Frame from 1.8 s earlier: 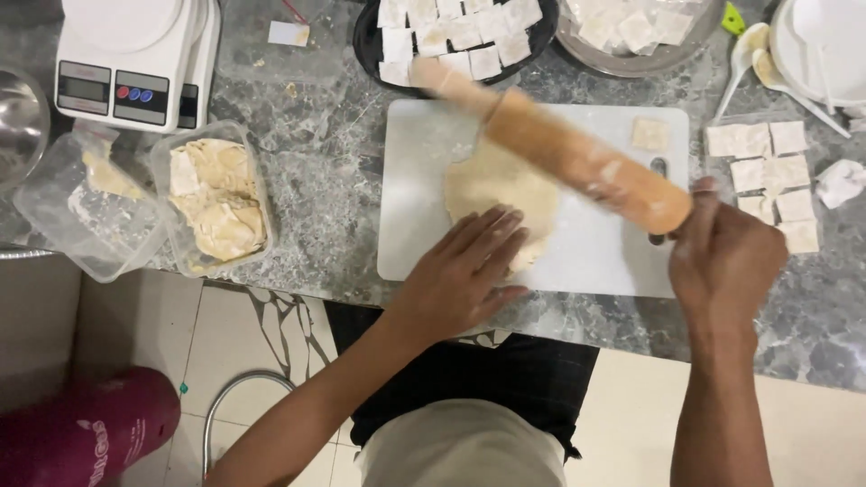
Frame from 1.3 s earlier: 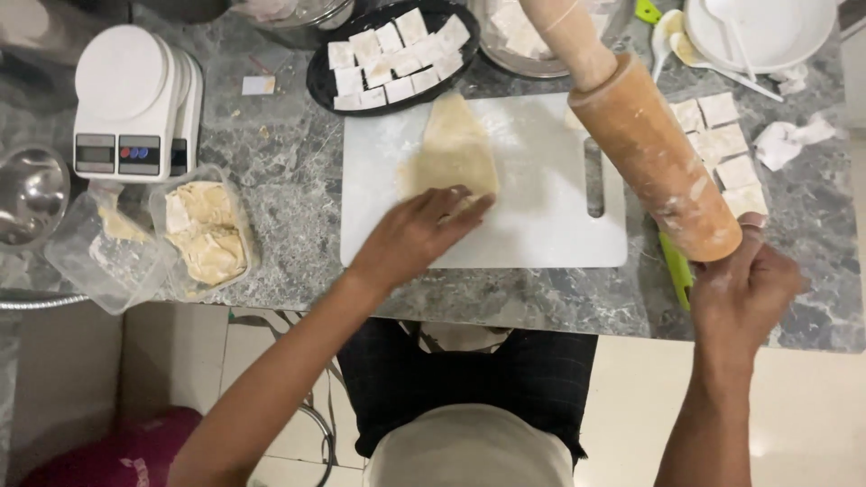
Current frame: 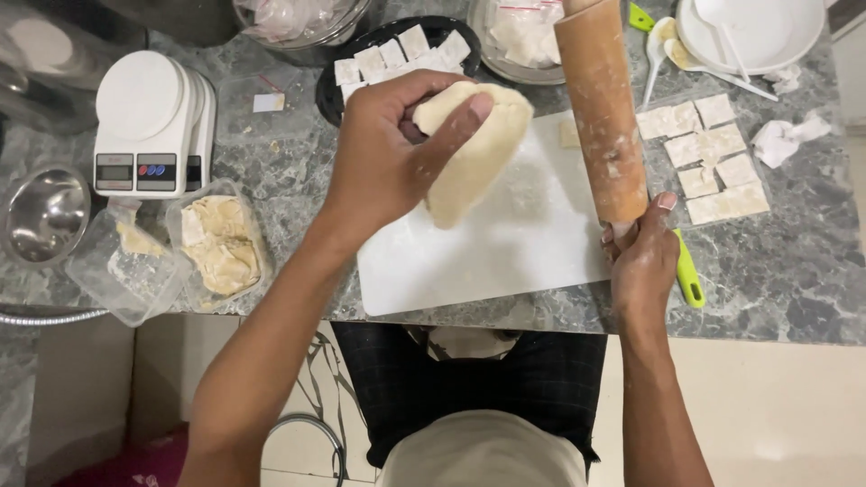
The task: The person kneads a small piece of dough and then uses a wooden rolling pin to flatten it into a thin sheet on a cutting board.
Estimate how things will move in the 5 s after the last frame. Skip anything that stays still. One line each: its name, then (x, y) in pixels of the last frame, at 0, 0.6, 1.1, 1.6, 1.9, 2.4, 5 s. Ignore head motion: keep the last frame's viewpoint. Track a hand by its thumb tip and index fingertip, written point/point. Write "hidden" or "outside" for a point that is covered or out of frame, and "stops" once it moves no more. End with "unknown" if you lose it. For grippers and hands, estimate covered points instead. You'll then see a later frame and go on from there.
wooden rolling pin: (604, 115) (598, 114) (584, 116) (572, 118) (568, 113) (590, 105) (712, 153)
flattened piece of dough: (474, 146) (453, 206) (446, 207) (448, 204) (458, 201) (451, 200) (451, 205)
left hand: (479, 108)/(474, 93) (402, 192)/(384, 180) (562, 266)/(527, 193) (531, 266)/(487, 193) (509, 251)/(455, 182) (456, 256)/(438, 203) unknown
right hand: (674, 196)/(604, 237) (653, 196)/(601, 251) (632, 209)/(584, 257) (625, 211)/(580, 256) (612, 204)/(575, 248) (625, 203)/(581, 243) (709, 263)/(634, 281)

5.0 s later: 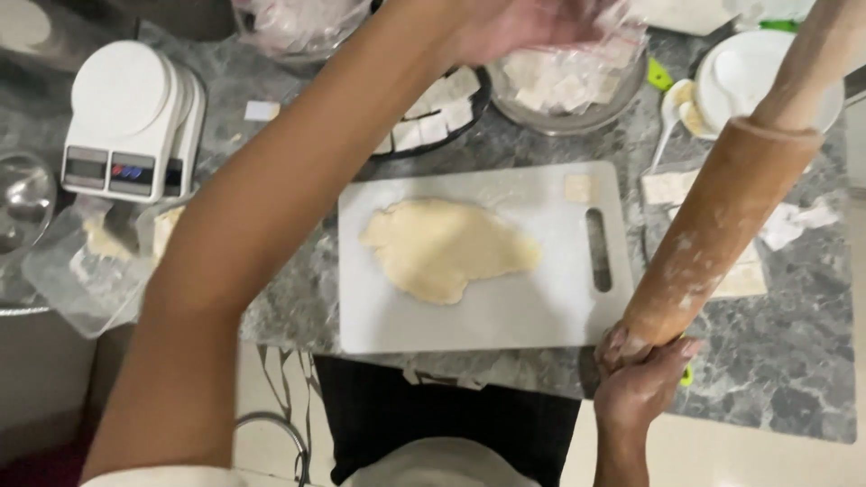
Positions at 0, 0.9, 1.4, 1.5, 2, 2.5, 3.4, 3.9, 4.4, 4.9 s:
wooden rolling pin: (717, 233) (695, 228) (707, 226) (700, 225) (701, 229) (704, 229) (722, 239) stops
flattened piece of dough: (444, 248) (444, 248) (444, 248) (444, 248) (444, 248) (444, 248) (474, 222) (475, 232) (460, 250) (465, 257)
right hand: (701, 348)/(622, 348) (676, 350)/(609, 340) (680, 349)/(606, 343) (680, 352)/(606, 344) (681, 356)/(606, 344) (681, 359)/(606, 348) (689, 356)/(619, 345) (688, 361)/(609, 353) stops

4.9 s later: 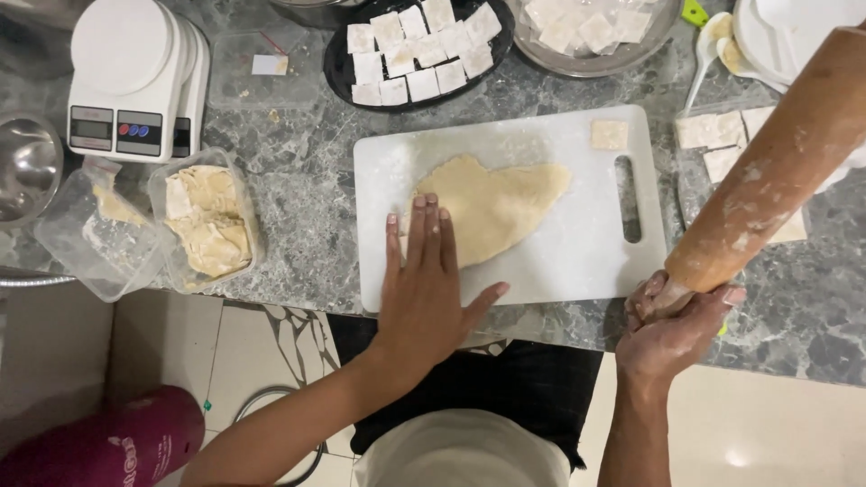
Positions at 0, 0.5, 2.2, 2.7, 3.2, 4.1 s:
wooden rolling pin: (778, 162) (783, 167) (781, 218) (782, 215) (828, 188) (795, 192)
left hand: (509, 287)/(445, 208) (613, 288)/(609, 209) unknown
right hand: (738, 300)/(653, 296) (742, 298)/(650, 300) (738, 313)/(668, 298) (740, 314)/(666, 303) (756, 312)/(670, 299) (747, 319)/(658, 309)

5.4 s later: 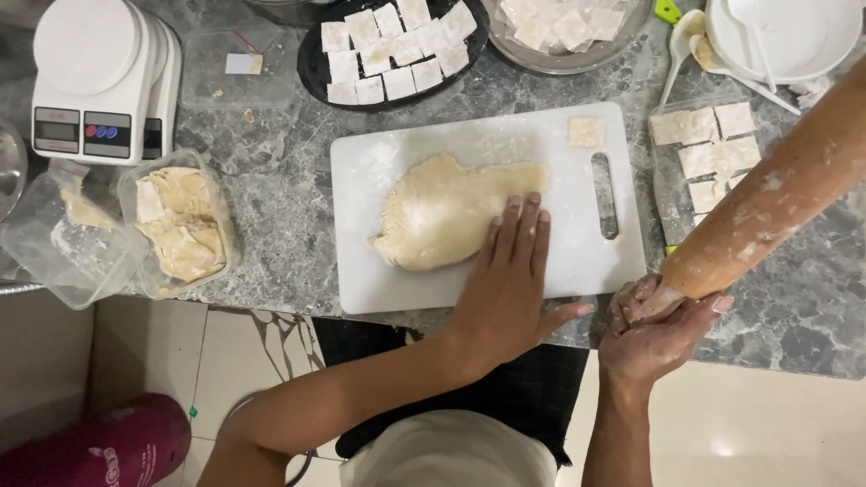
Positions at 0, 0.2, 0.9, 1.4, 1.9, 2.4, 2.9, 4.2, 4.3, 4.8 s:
wooden rolling pin: (782, 187) (773, 188) (626, 165) (472, 223) (509, 222) (528, 217) (509, 233) (492, 219) stops
flattened piece of dough: (453, 211) (453, 211) (453, 211) (466, 214) (455, 209) (454, 216) (489, 219) stops
left hand: (588, 307)/(538, 211) (539, 299)/(494, 211) (483, 256)/(465, 188) (432, 280)/(392, 192) (415, 280)/(379, 168) (441, 281)/(407, 201) (416, 257)/(392, 202) (411, 117)/(418, 121) (413, 114)/(418, 118) (404, 130)/(415, 125)
right hand: (730, 308)/(641, 303) (728, 307)/(641, 303) (635, 283)/(600, 322) (509, 309)/(536, 340) (542, 312)/(561, 352) (559, 309)/(563, 342) (572, 292)/(617, 293) (593, 185)/(609, 223) (596, 177)/(612, 216) (597, 180)/(606, 202)

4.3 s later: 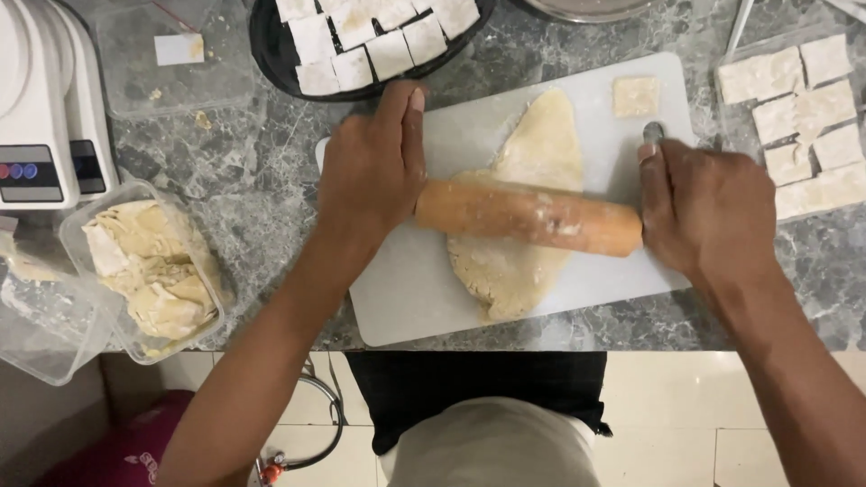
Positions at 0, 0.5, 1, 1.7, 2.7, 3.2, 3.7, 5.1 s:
wooden rolling pin: (528, 218) (524, 226) (527, 216) (522, 239) (523, 214) (517, 260) (518, 256) (525, 206)
left hand: (418, 106)/(423, 107) (410, 132)/(421, 120) (401, 112)/(411, 85) (399, 154)/(411, 130) (415, 121)/(415, 129) (417, 168)/(414, 137) (413, 137)/(424, 105) (402, 74)/(366, 6)
right hand: (649, 154)/(668, 199) (656, 162)/(665, 186) (659, 162)/(660, 149) (647, 216)/(644, 187) (651, 184)/(646, 162) (650, 237)/(657, 207) (651, 214)/(648, 203) (664, 174)/(660, 154)

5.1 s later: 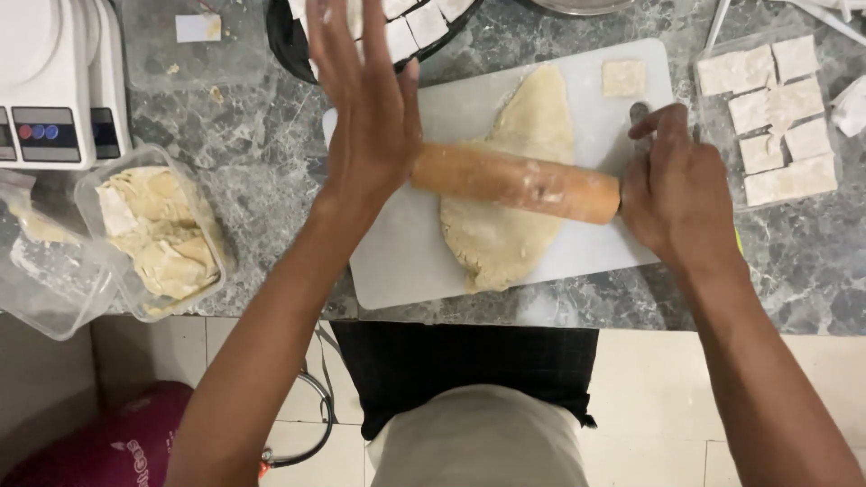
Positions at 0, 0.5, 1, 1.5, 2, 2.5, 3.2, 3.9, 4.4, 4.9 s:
wooden rolling pin: (516, 183) (515, 179) (512, 180) (509, 192) (508, 196) (505, 194) (502, 214) (506, 188) (519, 208) (518, 209)
left hand: (405, 53)/outside (377, 57)/outside (374, 61)/outside (356, 100)/(358, 3) (348, 104)/(338, 15) (356, 89)/(340, 23) (349, 133)/(338, 49) (391, 117)/(377, 72) (408, 133)/(413, 87) (426, 76)/(424, 12)
right hand: (645, 157)/(642, 140) (648, 142)/(647, 129) (645, 160)/(646, 140) (637, 172)/(633, 160) (627, 178)/(623, 171) (616, 180)/(616, 168) (620, 193)/(619, 185) (632, 156)/(629, 146) (652, 178)/(652, 176) (656, 137)/(655, 136)

